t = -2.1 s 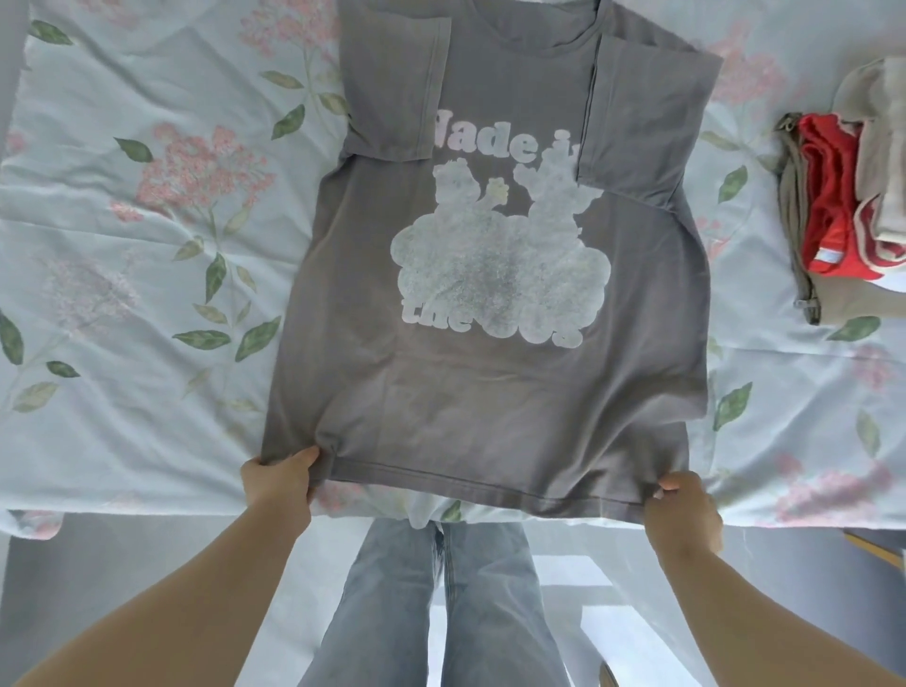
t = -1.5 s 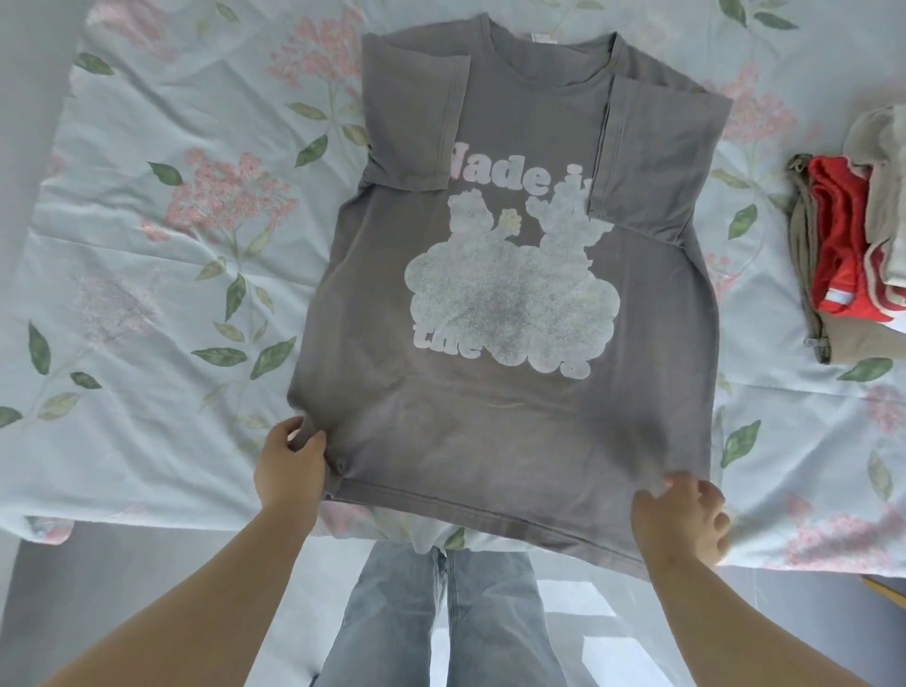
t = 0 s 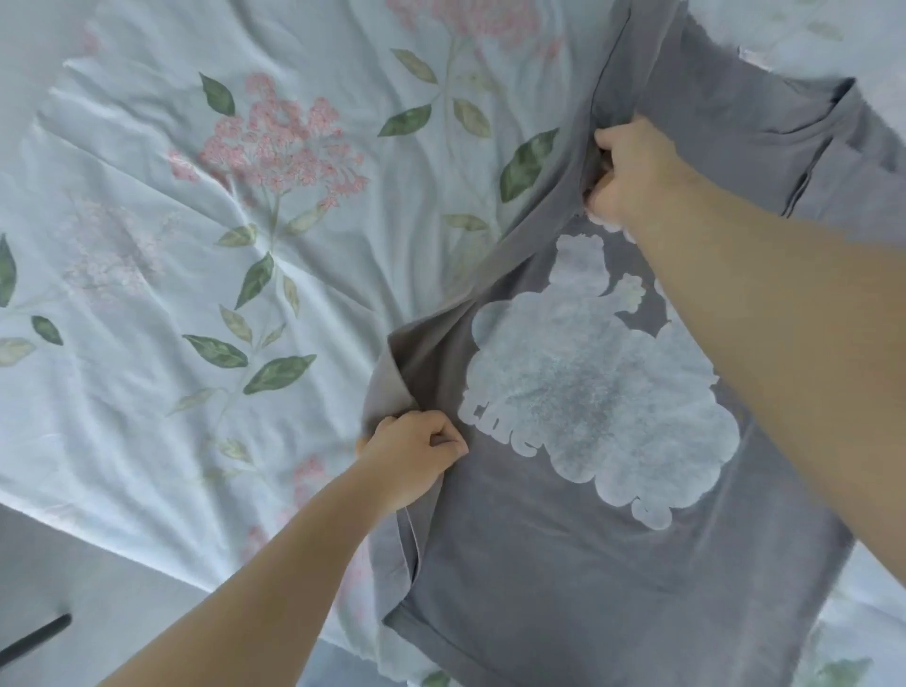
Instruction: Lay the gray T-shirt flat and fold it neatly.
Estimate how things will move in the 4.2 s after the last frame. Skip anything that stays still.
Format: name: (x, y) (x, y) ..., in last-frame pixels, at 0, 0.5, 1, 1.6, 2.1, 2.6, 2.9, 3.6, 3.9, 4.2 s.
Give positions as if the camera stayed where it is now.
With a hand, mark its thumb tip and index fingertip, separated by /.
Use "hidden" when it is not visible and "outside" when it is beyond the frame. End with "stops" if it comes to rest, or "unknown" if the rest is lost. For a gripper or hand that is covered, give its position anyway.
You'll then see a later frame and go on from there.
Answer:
gray T-shirt: (637, 354) (755, 409) (732, 417) (728, 430) (739, 449) (727, 456) (729, 453) (729, 448) (746, 431) (773, 370)
left hand: (457, 437)/(462, 454) (826, 685)/outside outside/(769, 668) (633, 587)/(628, 569) (522, 673)/(553, 658) outside/(507, 683) (515, 666)/(519, 653) (665, 534)/(679, 492) (753, 369)/(765, 320) (760, 244)/(760, 192)
right hand: (593, 140)/(587, 115) outside (788, 431)/(795, 416) (732, 624)/(713, 603) outside outside outside (837, 566)/(841, 567) outside outside

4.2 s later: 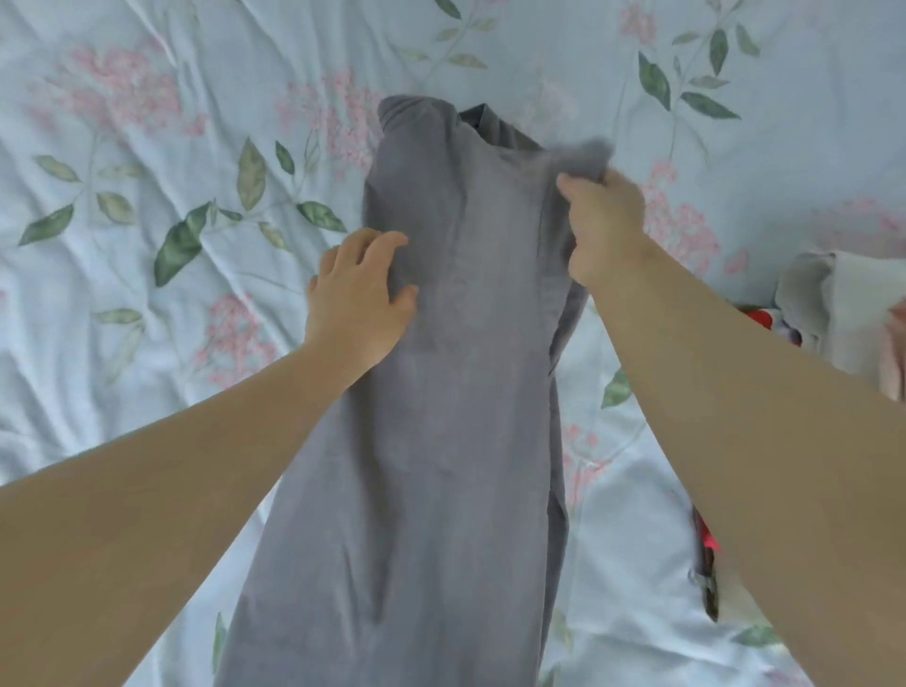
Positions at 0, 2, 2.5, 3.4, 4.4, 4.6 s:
gray T-shirt: (453, 404) (402, 419) (381, 613) (415, 550) (393, 621) outside
left hand: (408, 281)/(397, 230) (279, 31)/(314, 35) (189, 681)/(196, 680) outside outside outside
right hand: (560, 176)/(560, 176) (625, 199)/(637, 135) outside outside outside outside

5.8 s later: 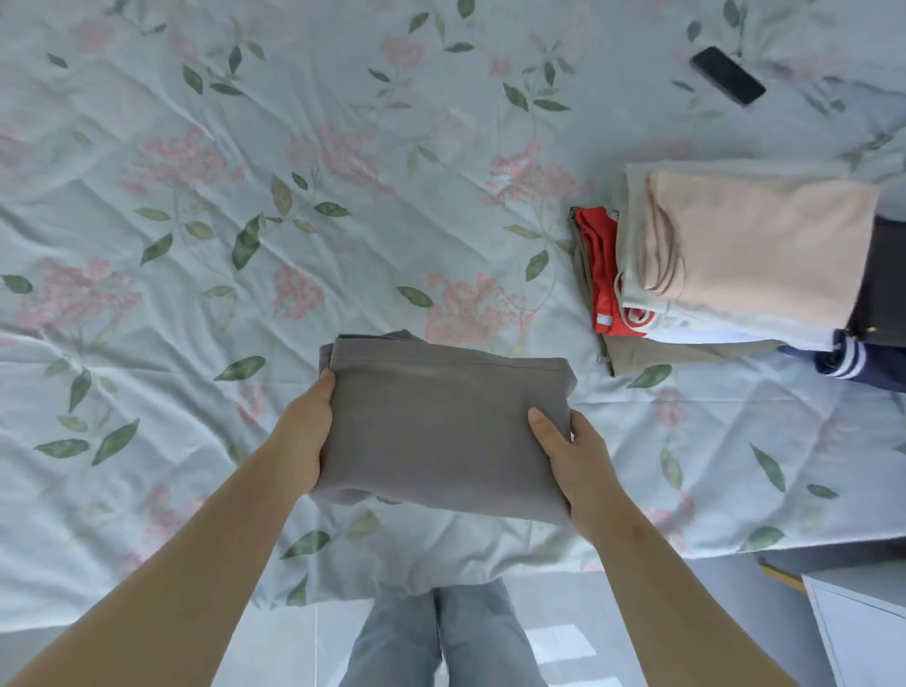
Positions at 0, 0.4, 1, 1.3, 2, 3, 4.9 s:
gray T-shirt: (446, 428) (676, 420) outside outside outside outside outside
left hand: (334, 366)/(358, 395) (546, 310)/(548, 345) (904, 242)/(896, 264) outside outside/(882, 231) (719, 234)/(715, 186) unknown
right hand: (531, 408)/(533, 414) (805, 417)/(791, 429) outside outside outside (823, 292)/(843, 287) unknown

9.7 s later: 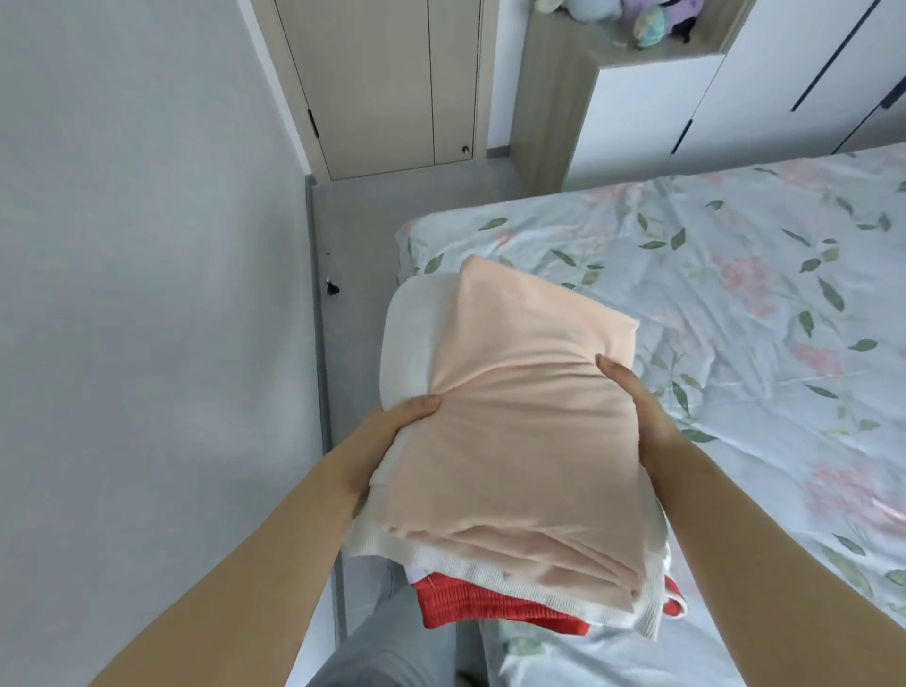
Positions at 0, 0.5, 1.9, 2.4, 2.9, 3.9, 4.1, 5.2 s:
stack of folded light clothes with peach top: (517, 439) (566, 313) (555, 318) (555, 318) (555, 318) (555, 318) (555, 318) hidden
left hand: (442, 403)/(441, 413) (511, 280)/(504, 296) (550, 313)/(568, 287) (633, 547)/(663, 492) outside unknown
right hand: (594, 361)/(568, 372) (597, 233)/(589, 254) (589, 329)/(611, 305) (726, 592)/(764, 538) outside unknown

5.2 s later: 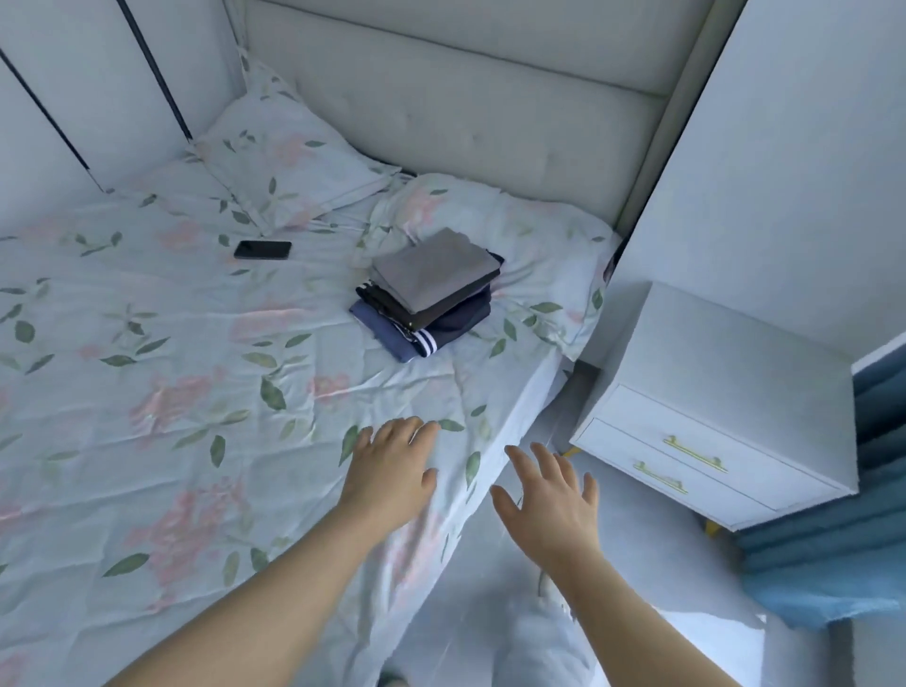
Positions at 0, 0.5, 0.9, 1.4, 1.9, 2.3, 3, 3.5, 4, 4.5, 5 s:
gray T-shirt: (435, 268) (435, 268) (435, 268) (434, 273) (426, 278) (419, 292) (415, 288) (426, 291) (407, 431) outside hidden
stack of folded navy and black clothes: (425, 314) (425, 314) (425, 314) (457, 328) (454, 330) (444, 345) (446, 341) (474, 346) (490, 473) outside outside
left hand: (431, 457)/(433, 414) (473, 319)/(455, 304) (429, 271)/(413, 282) (402, 287)/(377, 317) (402, 283)/(390, 306) (392, 293)/(373, 323) (388, 284)/(392, 316) (401, 315)/(405, 332) (393, 485)/(388, 516) outside unknown
right hand: (495, 478)/(508, 437) (525, 316)/(520, 297) (494, 267)/(491, 258) (462, 254)/(472, 250) (440, 257)/(451, 266) (439, 270)/(444, 280) (440, 270)/(439, 282) (440, 259)/(433, 276) (400, 366)/(386, 388) outside outside

